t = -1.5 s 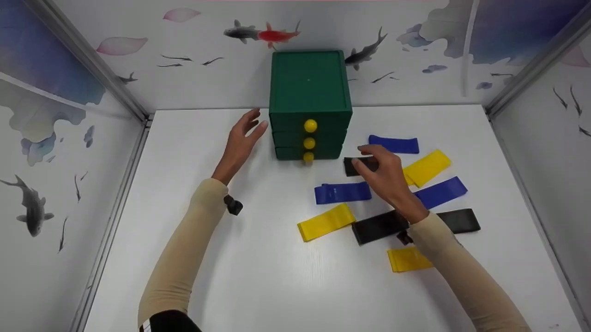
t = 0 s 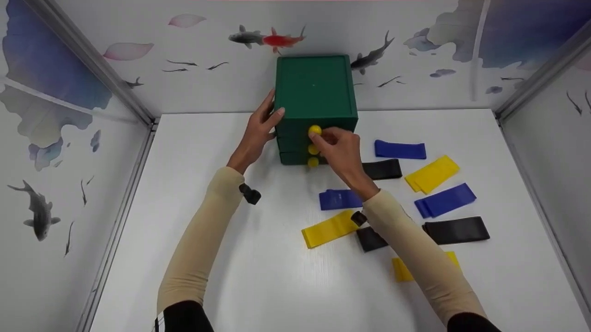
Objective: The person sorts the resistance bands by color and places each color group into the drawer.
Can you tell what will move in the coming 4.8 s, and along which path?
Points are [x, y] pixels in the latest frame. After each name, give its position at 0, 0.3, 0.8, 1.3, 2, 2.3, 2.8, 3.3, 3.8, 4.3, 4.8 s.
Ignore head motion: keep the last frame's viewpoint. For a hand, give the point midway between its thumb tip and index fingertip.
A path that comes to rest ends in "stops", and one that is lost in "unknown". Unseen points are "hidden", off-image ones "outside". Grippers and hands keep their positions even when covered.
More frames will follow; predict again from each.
green drawer with yellow knob: [316, 126] [316, 127] [316, 136] [316, 149] [318, 164] stops
right hand: [317, 136] [317, 137] [317, 149] [318, 162] [322, 177] [321, 181] [336, 196] [353, 210] [353, 215] stops

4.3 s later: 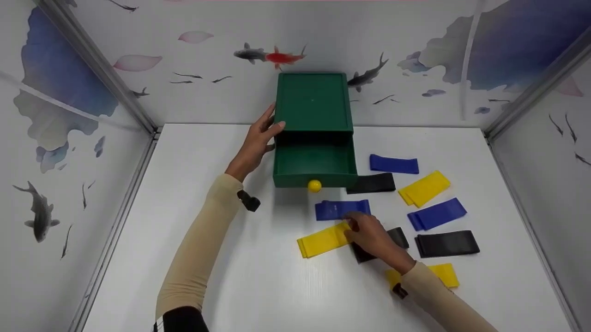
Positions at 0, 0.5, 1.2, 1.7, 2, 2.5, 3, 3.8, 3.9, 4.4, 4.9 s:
yellow resistance band: [325, 240] [326, 240] [324, 241] [320, 237] [314, 232] [311, 224] [304, 173] [299, 153] [301, 149] [303, 149] [305, 151]
right hand: [347, 226] [346, 227] [343, 228] [338, 226] [335, 227] [332, 212] [325, 167] [323, 136] [323, 137] [326, 140] [327, 143]

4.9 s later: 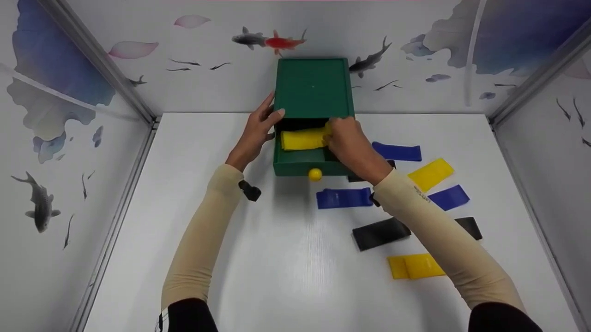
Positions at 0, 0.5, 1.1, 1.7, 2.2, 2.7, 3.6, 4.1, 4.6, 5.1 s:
yellow resistance band: [430, 173] [430, 173] [430, 173] [430, 173] [430, 173] [418, 173] [417, 174] [407, 164] [392, 149] hidden
right hand: [329, 131] [341, 130] [389, 131] [417, 147] [435, 153] [444, 160] [443, 167] [442, 156] [441, 145] [435, 132]

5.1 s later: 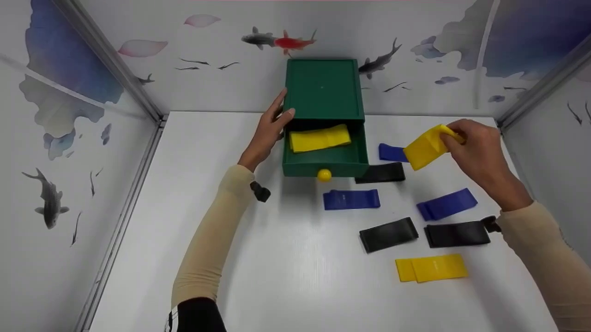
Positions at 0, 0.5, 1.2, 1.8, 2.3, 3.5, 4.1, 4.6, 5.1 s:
yellow resistance band: [428, 147] [416, 134] [386, 125] [354, 124] [320, 135] [319, 147] [328, 146] stops
right hand: [445, 134] [433, 122] [403, 112] [372, 110] [331, 125] [341, 132] [382, 136] [431, 162] [456, 193]

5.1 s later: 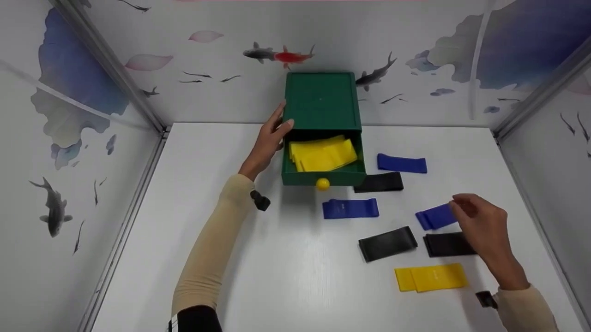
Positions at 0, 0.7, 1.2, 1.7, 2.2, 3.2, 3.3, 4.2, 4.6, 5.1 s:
yellow resistance band: [431, 278] [431, 278] [431, 278] [429, 279] [427, 276] [452, 216] [445, 210] [405, 158] [392, 138] [369, 132]
right hand: [453, 202] [466, 241] [459, 261] [455, 269] [450, 266] [461, 212] [459, 206] [428, 153] [412, 132] [386, 124]

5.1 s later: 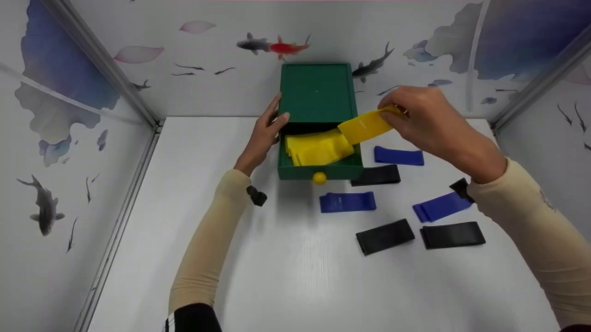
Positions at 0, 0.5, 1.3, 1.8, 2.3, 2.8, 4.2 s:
yellow resistance band: [367, 125] [332, 138] [306, 151] [310, 148] stops
right hand: [383, 117] [344, 129] [319, 143] [327, 134] [330, 139] [346, 140] [333, 194]

